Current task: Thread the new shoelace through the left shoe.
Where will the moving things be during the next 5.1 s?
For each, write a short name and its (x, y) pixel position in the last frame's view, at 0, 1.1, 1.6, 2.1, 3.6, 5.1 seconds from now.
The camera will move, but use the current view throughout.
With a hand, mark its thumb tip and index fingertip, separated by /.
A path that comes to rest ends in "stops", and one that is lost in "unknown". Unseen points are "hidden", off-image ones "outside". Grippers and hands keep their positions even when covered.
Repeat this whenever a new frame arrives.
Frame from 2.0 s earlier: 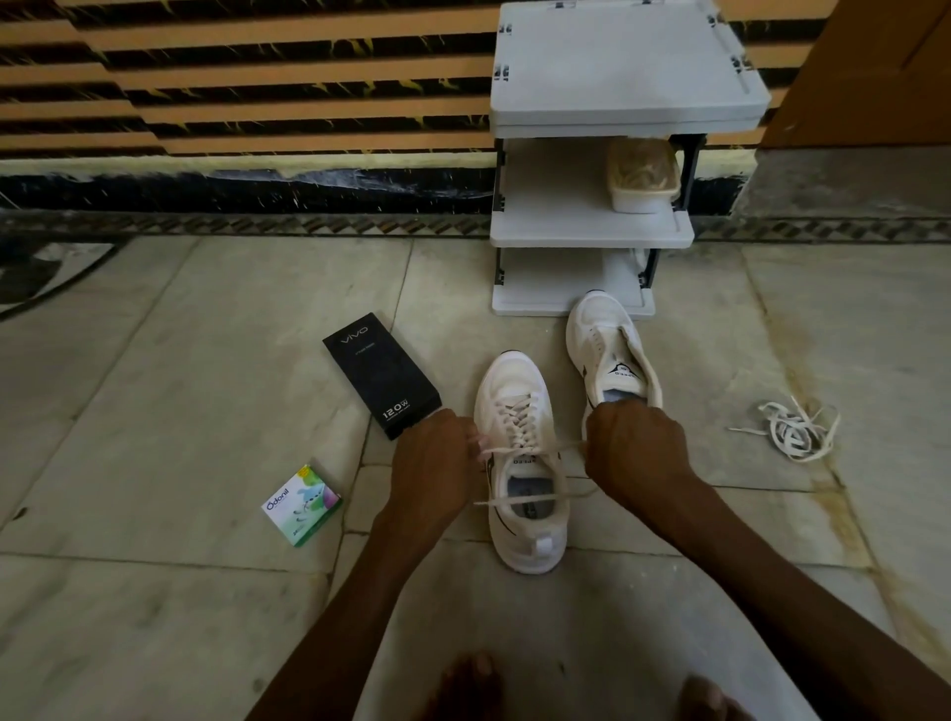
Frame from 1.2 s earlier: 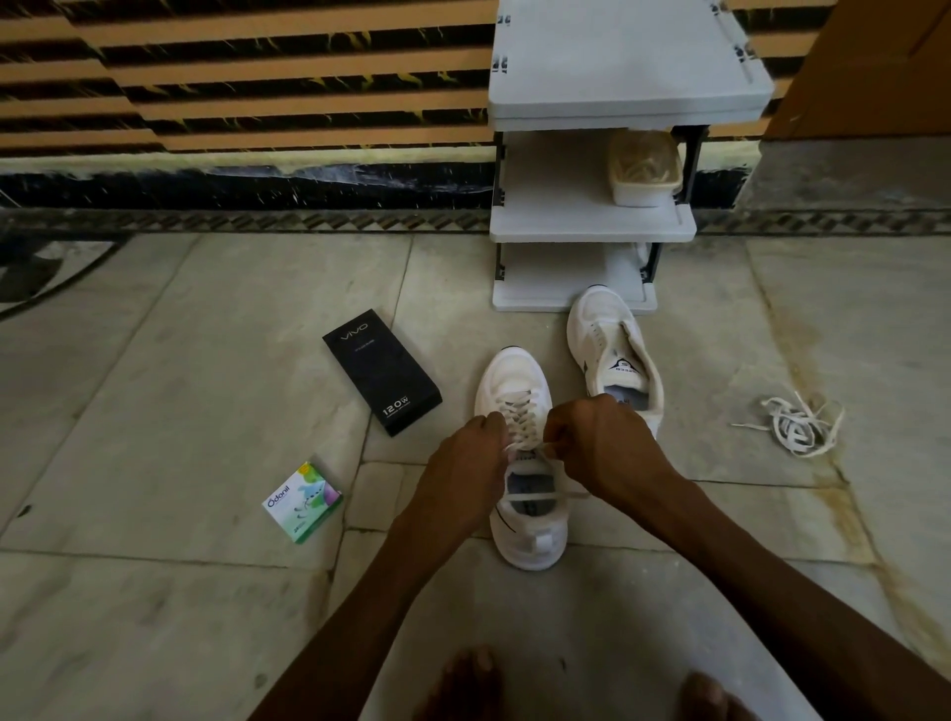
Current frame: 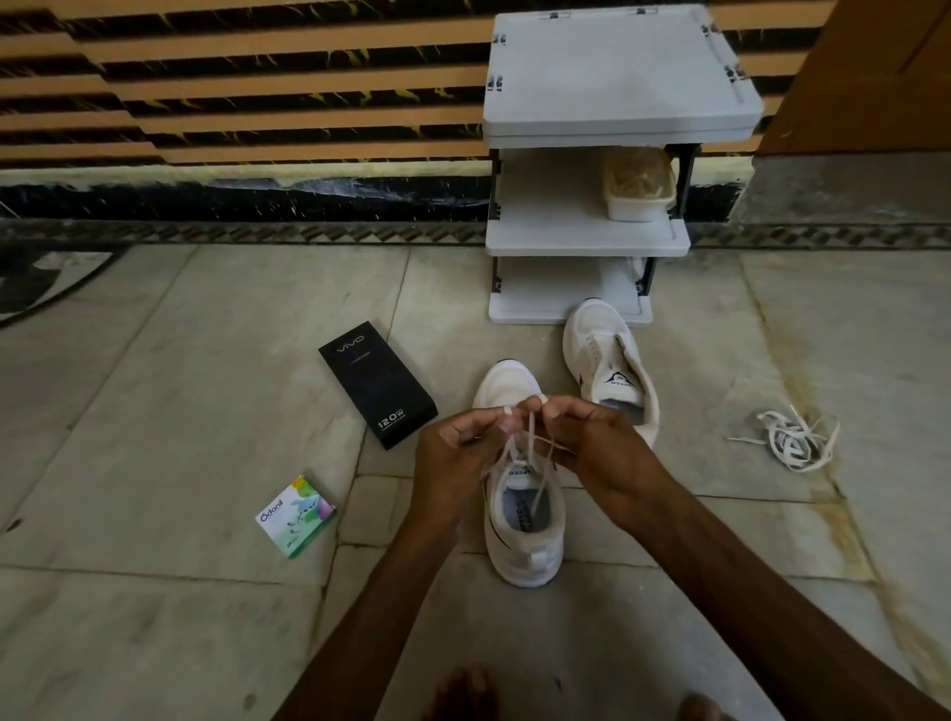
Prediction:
left hand: (508, 420)/(514, 411) (517, 443)/(518, 406) (522, 436)/(514, 388) (512, 433)/(522, 427) (501, 428)/(495, 435) (490, 439)/(490, 445)
right hand: (544, 414)/(527, 412) (520, 422)/(527, 405) (521, 451)/(511, 422) (530, 450)/(511, 433) (548, 400)/(533, 425) (538, 469)/(540, 448)

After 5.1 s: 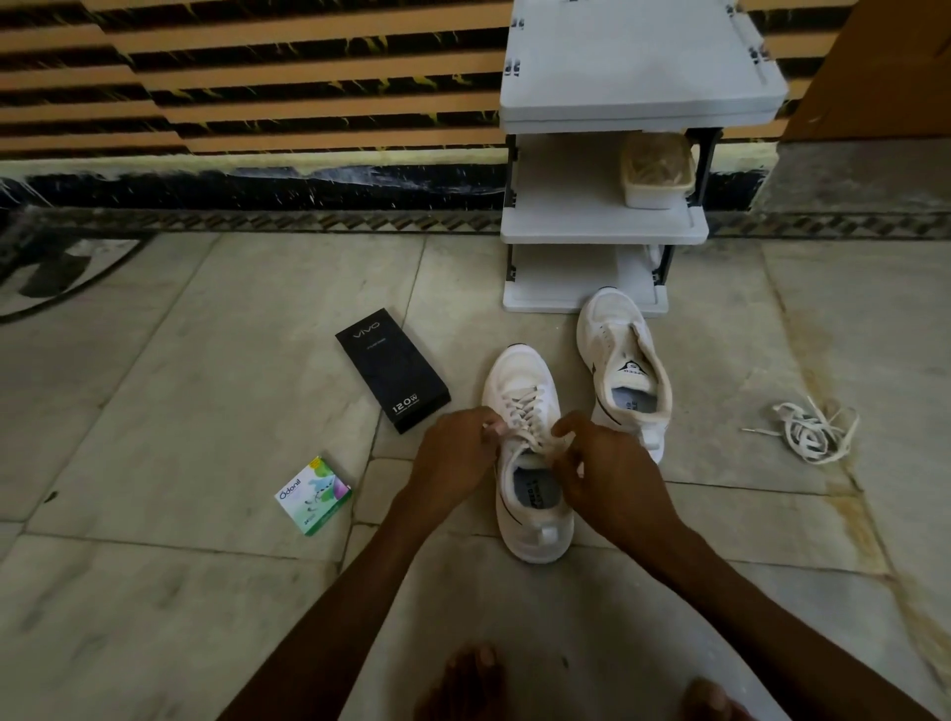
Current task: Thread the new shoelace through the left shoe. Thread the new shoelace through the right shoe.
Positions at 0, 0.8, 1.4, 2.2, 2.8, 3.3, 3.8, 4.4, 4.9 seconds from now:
white sneaker (left shoe): (529, 453) (529, 453) (529, 453) (530, 394) (530, 368) (538, 372) stops
white sneaker (right shoe): (626, 373) (626, 373) (626, 373) (626, 373) (621, 374) (649, 414) (680, 458) stops
white shoelace: (525, 425) (526, 429) (526, 427) (531, 374) (558, 365) (531, 349) stops
white shoelace: (813, 431) (813, 431) (813, 431) (813, 431) (813, 431) (813, 431) (813, 431) (762, 437) (718, 443)
left hand: (502, 424)/(501, 430) (484, 428)/(481, 426) (481, 408)/(474, 406) (515, 395)/(510, 371) (556, 342)/(561, 323) (637, 411)/(641, 357) (686, 431)/(693, 406) (728, 397)/(740, 389) (728, 379)/(728, 385)
right hand: (548, 454)/(551, 433) (570, 462)/(575, 460) (566, 472)/(577, 461) (558, 391)/(560, 404) (619, 374)/(631, 345) (681, 426)/(674, 394) (763, 448)/(752, 438) (774, 434)/(764, 421) (725, 394)/(721, 405)

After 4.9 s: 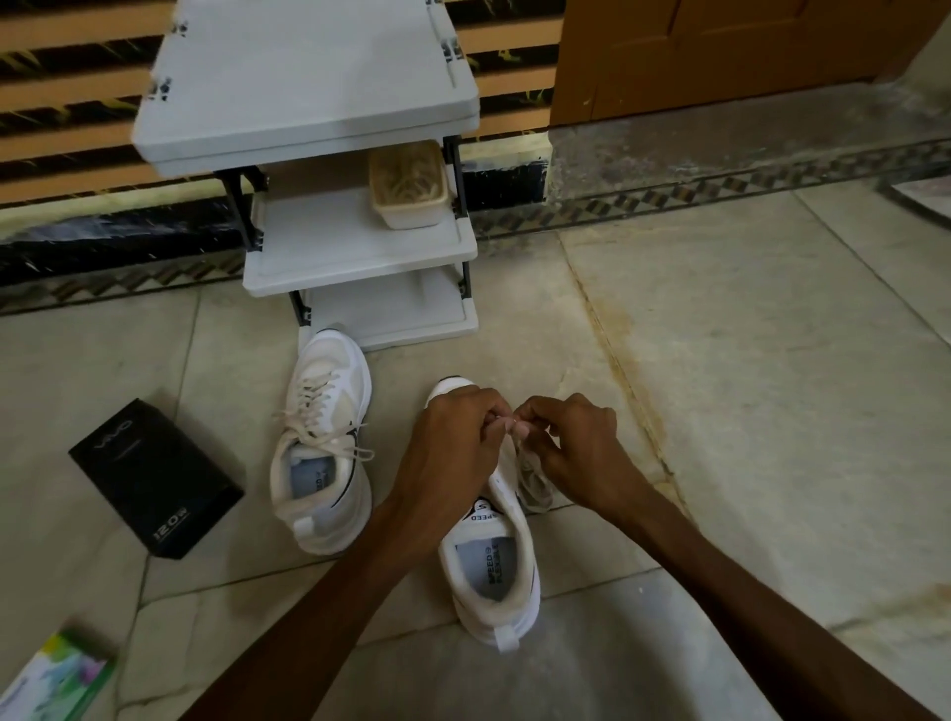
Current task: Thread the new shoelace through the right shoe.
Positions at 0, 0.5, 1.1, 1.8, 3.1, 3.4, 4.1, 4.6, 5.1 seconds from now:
white shoelace: (530, 470) (544, 438) (532, 459) (549, 436) (544, 457) (520, 438) (539, 373) (511, 425) (499, 388)
left hand: (510, 413)/(513, 418) (331, 313)/(338, 325) (487, 402)/(504, 391) (389, 363)/(397, 369) (454, 394)/(476, 358) (494, 402)/(505, 401) (424, 333)/(434, 334) (496, 402)/(516, 378) (428, 367)/(432, 375)
right hand: (518, 424)/(516, 437) (614, 440)/(612, 447) (511, 405)/(503, 428) (608, 412)/(620, 439) (542, 397)/(544, 423) (515, 403)/(517, 418) (611, 407)/(613, 436) (517, 386)/(515, 425) (553, 409)/(563, 439)

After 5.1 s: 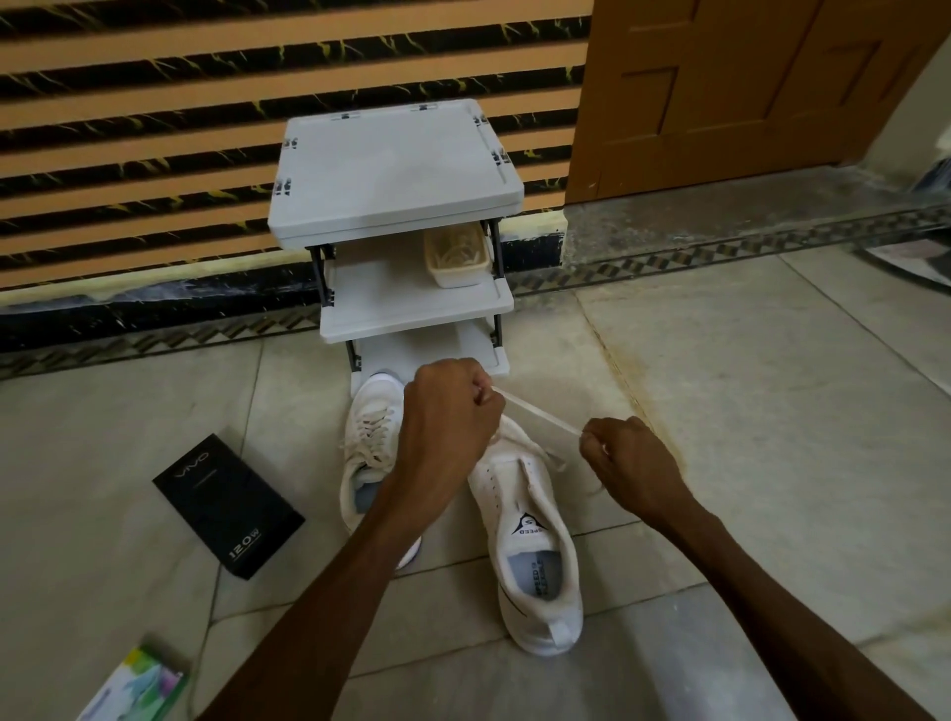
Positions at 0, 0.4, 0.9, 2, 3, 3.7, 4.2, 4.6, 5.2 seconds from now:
white shoelace: (538, 418) (545, 422) (539, 413) (539, 440) (499, 350) (559, 428) (558, 426) (547, 439) (601, 430)
left hand: (489, 392)/(492, 399) (480, 389)/(486, 396) (466, 369)/(476, 374) (527, 413)/(538, 405) (375, 326)/(389, 322) (551, 399)/(559, 393) (555, 397)/(560, 392) (543, 401)/(544, 404) (395, 387)/(394, 380)
right hand: (587, 434)/(597, 461) (620, 456)/(622, 480) (589, 443)/(605, 457) (533, 421)/(528, 422) (541, 342)/(533, 377) (563, 388)/(560, 420) (575, 391)/(573, 416) (555, 399)/(559, 431) (567, 384)/(557, 411)

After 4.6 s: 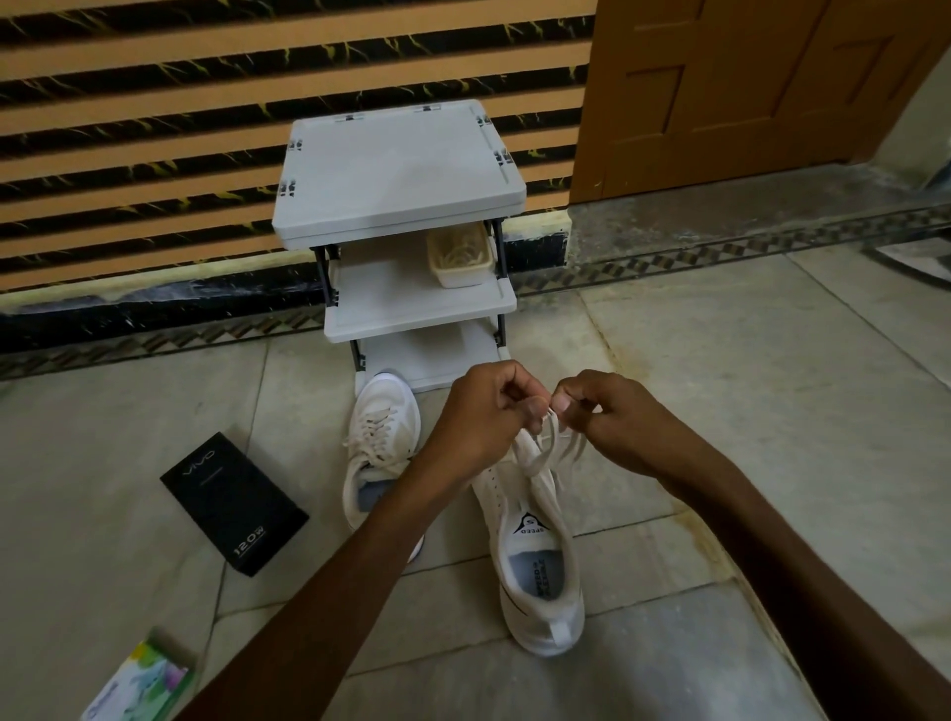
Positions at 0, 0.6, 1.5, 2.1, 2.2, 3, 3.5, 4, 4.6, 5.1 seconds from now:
white shoelace: (548, 439) (603, 429) (563, 440) (510, 425) (506, 423) (622, 458) (624, 488) (569, 420) (606, 472) (606, 475)
left hand: (544, 401)/(545, 404) (398, 387)/(397, 380) (554, 417)/(555, 415) (445, 399)/(459, 405) (442, 394)/(454, 403) (614, 357)/(615, 357) (561, 389)/(567, 390) (504, 437)/(504, 440) (489, 478)/(491, 467) (486, 478)/(490, 468)
right hand: (556, 399)/(560, 430) (568, 383)/(558, 411) (567, 410)/(557, 433) (566, 401)/(570, 437) (560, 394)/(581, 443) (634, 449)/(666, 412) (569, 401)/(570, 405) (526, 446)/(522, 451) (507, 460)/(513, 469) (499, 467)/(505, 473)

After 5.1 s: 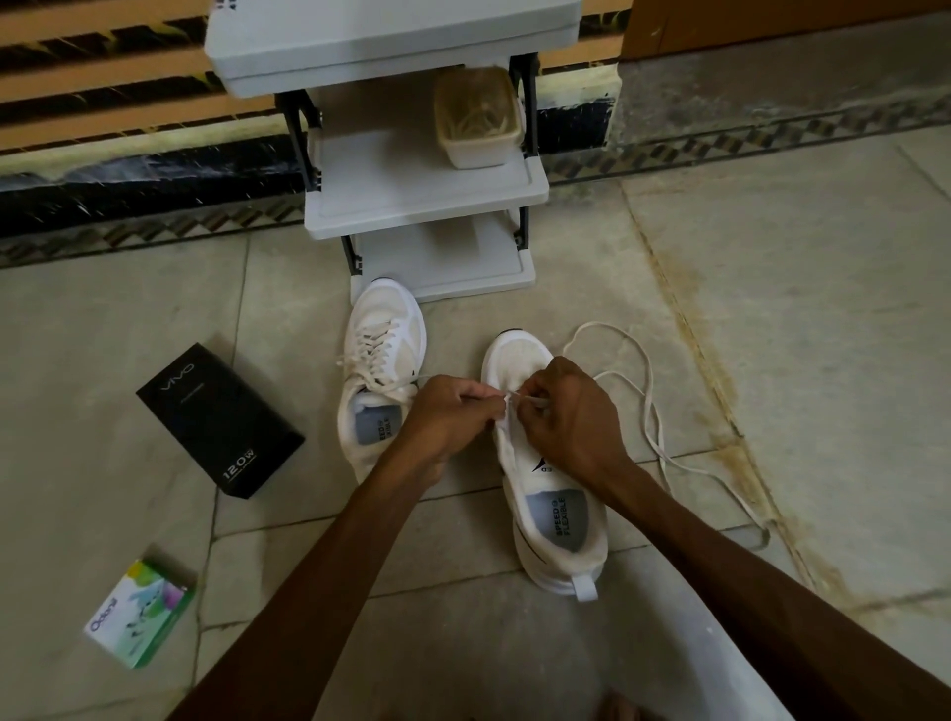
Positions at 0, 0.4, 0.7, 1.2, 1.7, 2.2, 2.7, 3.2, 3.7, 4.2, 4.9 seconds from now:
white shoelace: (646, 410) (647, 410) (647, 410) (650, 406) (569, 390) (585, 397) (554, 399) (513, 384) (494, 368) (564, 392) (550, 398)
left hand: (503, 407)/(508, 396) (505, 407)/(508, 396) (499, 399)/(507, 398) (499, 395)/(507, 406) (373, 220)/(389, 225) (481, 331)/(503, 333) (502, 389)/(508, 376) (480, 340)/(503, 332) (417, 302)/(437, 301) (537, 360)/(542, 366) (528, 353)/(534, 358)
right hand: (518, 396)/(525, 401) (519, 401)/(521, 402) (520, 397)/(514, 396) (532, 385)/(533, 398) (512, 440)/(541, 459) (511, 435)/(538, 462) (513, 433)/(533, 459) (508, 432)/(526, 454) (510, 427)/(526, 455) (597, 379)/(588, 365) (582, 405)/(576, 403)

